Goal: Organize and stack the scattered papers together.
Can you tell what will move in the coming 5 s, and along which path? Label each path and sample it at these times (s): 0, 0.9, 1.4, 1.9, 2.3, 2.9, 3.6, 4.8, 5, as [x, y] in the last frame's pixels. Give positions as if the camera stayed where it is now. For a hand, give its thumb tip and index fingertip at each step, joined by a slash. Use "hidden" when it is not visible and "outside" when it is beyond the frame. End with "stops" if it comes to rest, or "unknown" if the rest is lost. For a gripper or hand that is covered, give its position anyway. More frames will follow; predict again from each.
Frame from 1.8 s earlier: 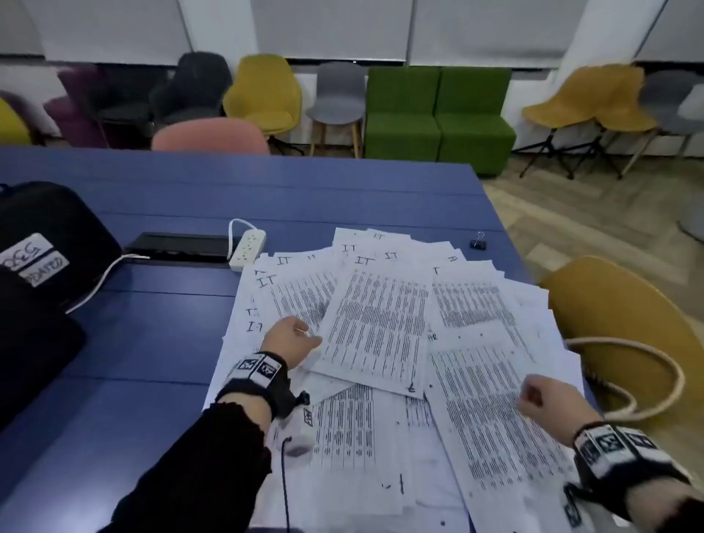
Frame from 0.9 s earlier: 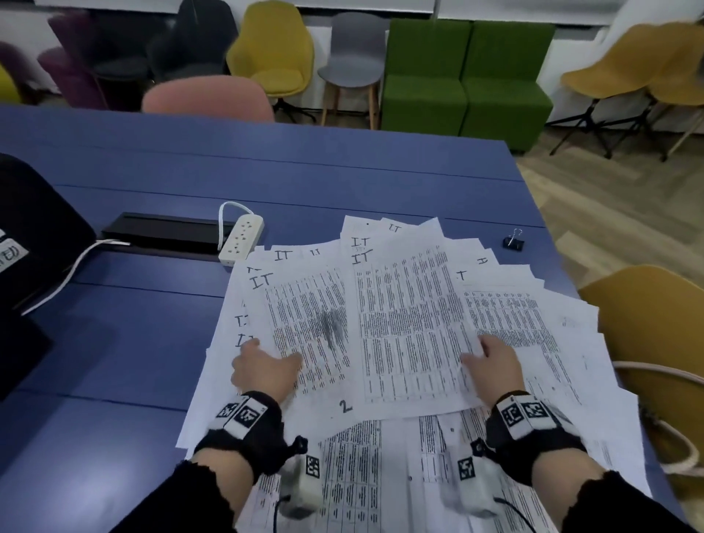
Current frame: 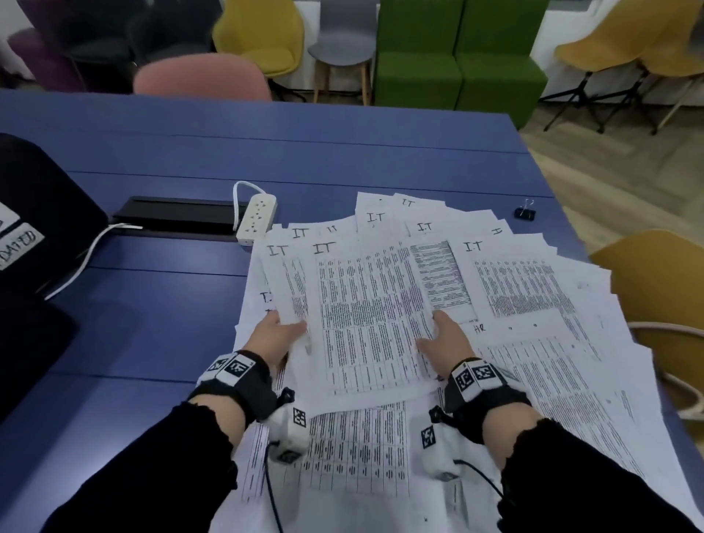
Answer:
stack of printed papers marked IT: [365, 319] [372, 320] [392, 338] [376, 384] [354, 368] [355, 402] [318, 388] [382, 376] [423, 377]
smudged printed sheet marked IT: [290, 302] [300, 303] [320, 320] hidden hidden hidden hidden hidden hidden
left hand: [309, 321]/[299, 316] [308, 349]/[311, 329] [287, 331]/[285, 311] [300, 353]/[265, 333] [293, 365]/[283, 341] [322, 376]/[300, 351] [269, 370]/[266, 355] [339, 361]/[334, 345] [378, 365]/[364, 344]
right hand: [421, 337]/[435, 309] [429, 338]/[430, 344] [432, 378]/[441, 365] [419, 406]/[449, 381] [433, 369]/[425, 370] [398, 353]/[416, 329] [373, 368]/[384, 352] [465, 386]/[466, 383] [595, 400]/[614, 387]

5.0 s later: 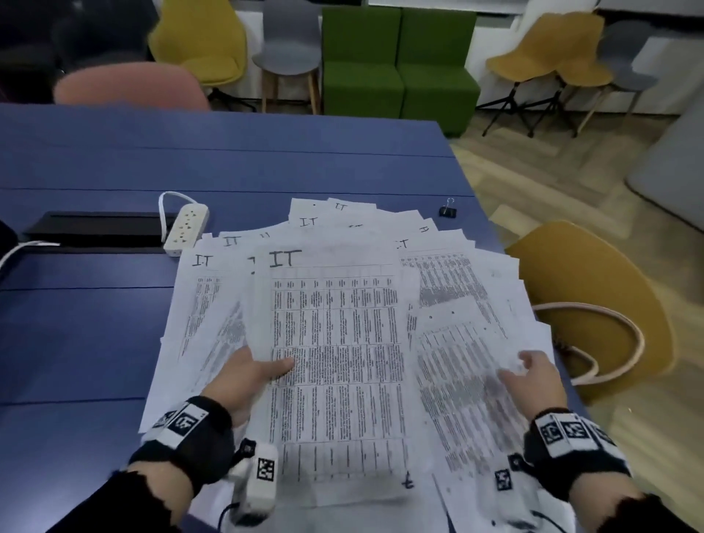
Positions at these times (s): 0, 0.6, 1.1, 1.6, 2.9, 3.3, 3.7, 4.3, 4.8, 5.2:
stack of printed papers marked IT: [339, 368] [427, 401] [406, 383] [372, 291] [361, 329] [359, 338] [329, 345] [381, 358] [407, 362] [442, 367]
printed sheet marked IT: [449, 277] [449, 277] [449, 277] [452, 295] hidden hidden hidden hidden hidden hidden
left hand: [298, 361]/[289, 343] [384, 382]/[364, 370] [366, 370]/[357, 362] [340, 272]/[341, 263] [324, 328]/[311, 315] [331, 321]/[317, 314] [279, 347]/[284, 347] [347, 364]/[321, 360] [374, 348]/[337, 336] [417, 354]/[374, 333]
right hand: [497, 373]/[514, 360] [493, 379]/[505, 387] [485, 350]/[489, 355] [463, 328]/[492, 314] [433, 338]/[440, 341] [397, 350]/[406, 339] [478, 349]/[477, 339] [510, 386]/[517, 385] [491, 380]/[506, 367] [501, 373]/[501, 371]

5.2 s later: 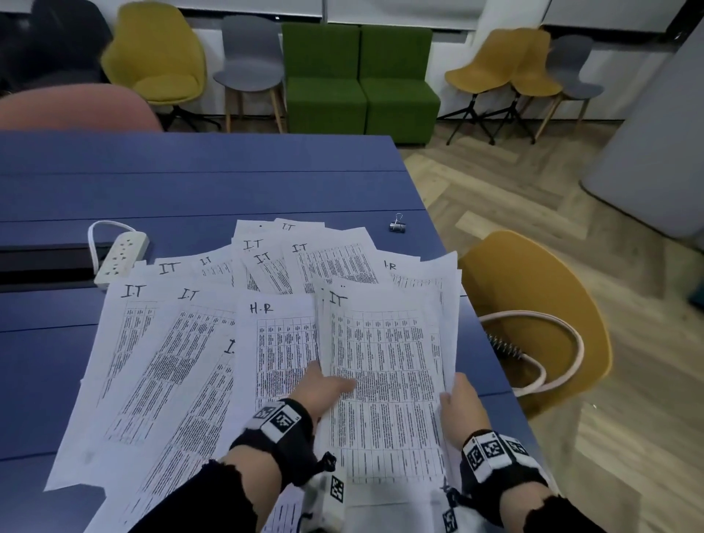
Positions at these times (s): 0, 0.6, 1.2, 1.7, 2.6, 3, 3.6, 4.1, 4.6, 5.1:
stack of printed papers marked IT: [385, 390] [393, 391] [375, 393] [323, 392] [259, 419] [254, 414] [210, 371] [229, 372] [256, 393] [325, 353]
printed sheet marked IT: [167, 368] [167, 368] [167, 368] [167, 368] [167, 368] [167, 368] [167, 368] [167, 368] [167, 368] [196, 373]
left hand: [356, 379]/[317, 358] [353, 399]/[334, 381] [308, 379]/[292, 365] [239, 398]/[234, 381] [206, 372]/[204, 389] [200, 414]/[192, 398] [117, 392]/[148, 351] [177, 380]/[182, 357] [180, 377]/[192, 370] [149, 362]/[136, 356]
right hand: [445, 391]/[445, 389] [443, 400]/[451, 393] [420, 393]/[415, 377] [369, 382]/[383, 369] [306, 415]/[335, 389] [293, 430]/[312, 402] [254, 403]/[285, 373] [265, 383]/[271, 374] [285, 373]/[323, 365] [357, 386]/[357, 368]

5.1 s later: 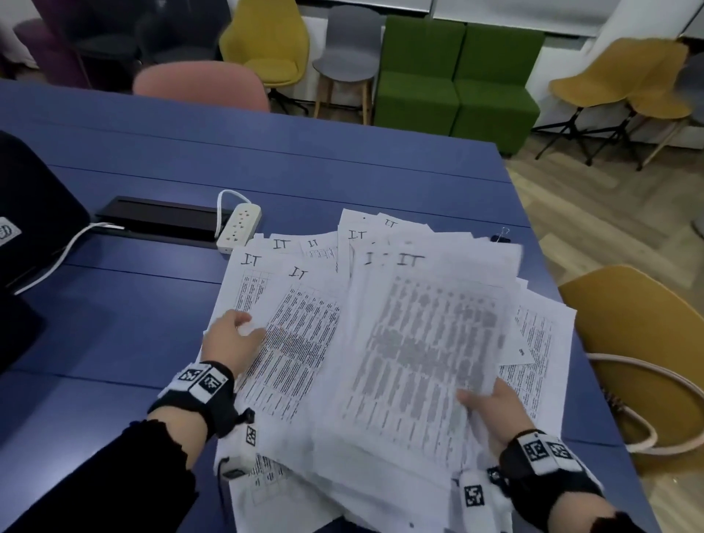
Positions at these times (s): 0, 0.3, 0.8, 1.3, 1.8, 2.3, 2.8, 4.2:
stack of printed papers marked IT: [424, 357] [438, 366] [362, 350] [329, 352] [314, 351] [316, 347] [291, 312] [363, 365]
printed sheet marked IT: [292, 346] [303, 355] [281, 327] hidden hidden hidden hidden hidden
printed sheet marked IT: [467, 303] [467, 303] [467, 303] [467, 303] [467, 303] [467, 303] [441, 285] [468, 380]
left hand: [265, 329]/[251, 320] [281, 351]/[253, 329] [272, 335]/[268, 330] [250, 339]/[266, 340] [275, 371]/[275, 367] [256, 372]/[268, 344] [243, 355]/[259, 333] [314, 362]/[305, 347]
right hand: [456, 399]/[456, 380] [467, 409]/[471, 403] [399, 381]/[398, 369] [368, 369]/[383, 349] [353, 365]/[371, 324] [354, 358]/[376, 326] [410, 360]/[425, 325] [494, 408]/[489, 401]

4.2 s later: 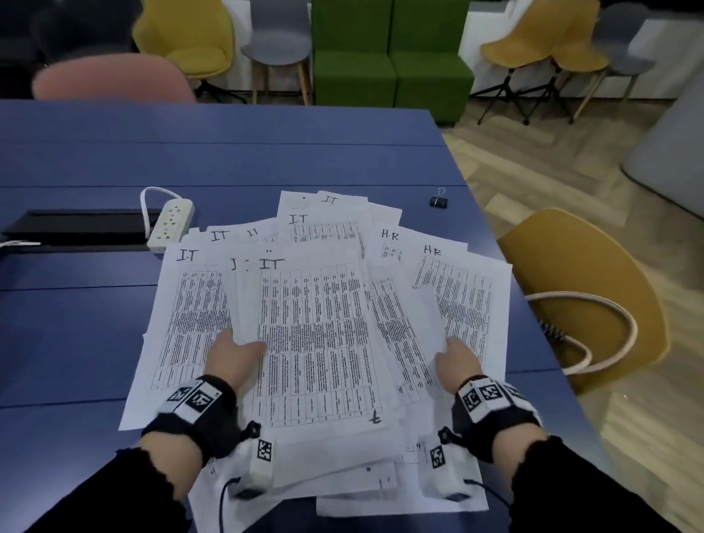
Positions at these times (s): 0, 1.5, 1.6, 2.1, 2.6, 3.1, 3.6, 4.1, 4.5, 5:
stack of printed papers marked IT: [313, 339] [368, 353] [366, 349] [385, 335] [446, 335] [480, 357] [433, 361] [421, 355] [421, 357] [409, 335]
printed sheet marked IT: [198, 321] [198, 321] [198, 321] [198, 321] [198, 321] [198, 321] [198, 321] [198, 321] [198, 321] [243, 354]
left hand: [263, 345]/[253, 332] [318, 347]/[309, 335] [313, 347]/[307, 326] [319, 318]/[316, 315] [342, 364]/[343, 320] [347, 371]/[348, 355] [359, 341]/[358, 325] [379, 350]/[359, 333] [364, 353]/[359, 329] [231, 338]/[219, 327]
right hand: [442, 355]/[438, 351] [395, 360]/[407, 337] [418, 364]/[409, 337] [424, 349]/[422, 327] [467, 359]/[475, 349] [498, 379]/[517, 364] [487, 382]/[481, 372] [465, 375]/[466, 355] [458, 376]/[456, 359] [452, 349]/[453, 337]

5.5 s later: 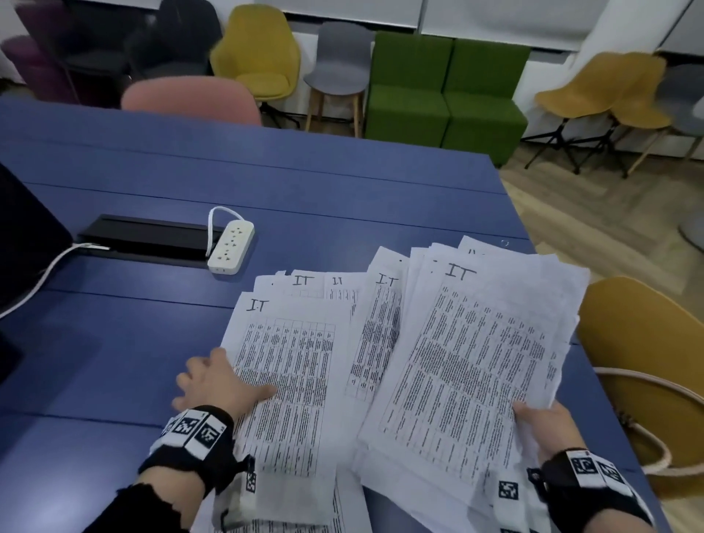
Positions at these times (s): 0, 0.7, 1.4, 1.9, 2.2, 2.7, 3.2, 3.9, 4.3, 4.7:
stack of printed papers marked IT: [471, 382] [443, 375] [445, 399] [443, 397] [444, 401] [445, 398] [473, 394] [544, 349] [481, 354] [381, 398]
printed sheet marked IT: [280, 387] [254, 397] [262, 418] [272, 434] [284, 432] [297, 419] [285, 367] [335, 354] [330, 357] hidden
left hand: [279, 389]/[222, 354] [210, 375]/[205, 368] [223, 405]/[202, 414] [236, 393]/[197, 383] [244, 383]/[212, 394] [240, 394]/[227, 403] [216, 347]/[224, 326] [294, 338]/[283, 350] [286, 359]/[289, 345] [338, 382]/[333, 364]
right hand: [518, 408]/[521, 399] [490, 389]/[501, 384] [504, 427]/[510, 415] [501, 424]/[508, 413] [501, 424]/[508, 414] [501, 423]/[505, 412] [518, 413]/[519, 397] [575, 382]/[557, 357] [521, 382]/[507, 361] [432, 404]/[431, 394]

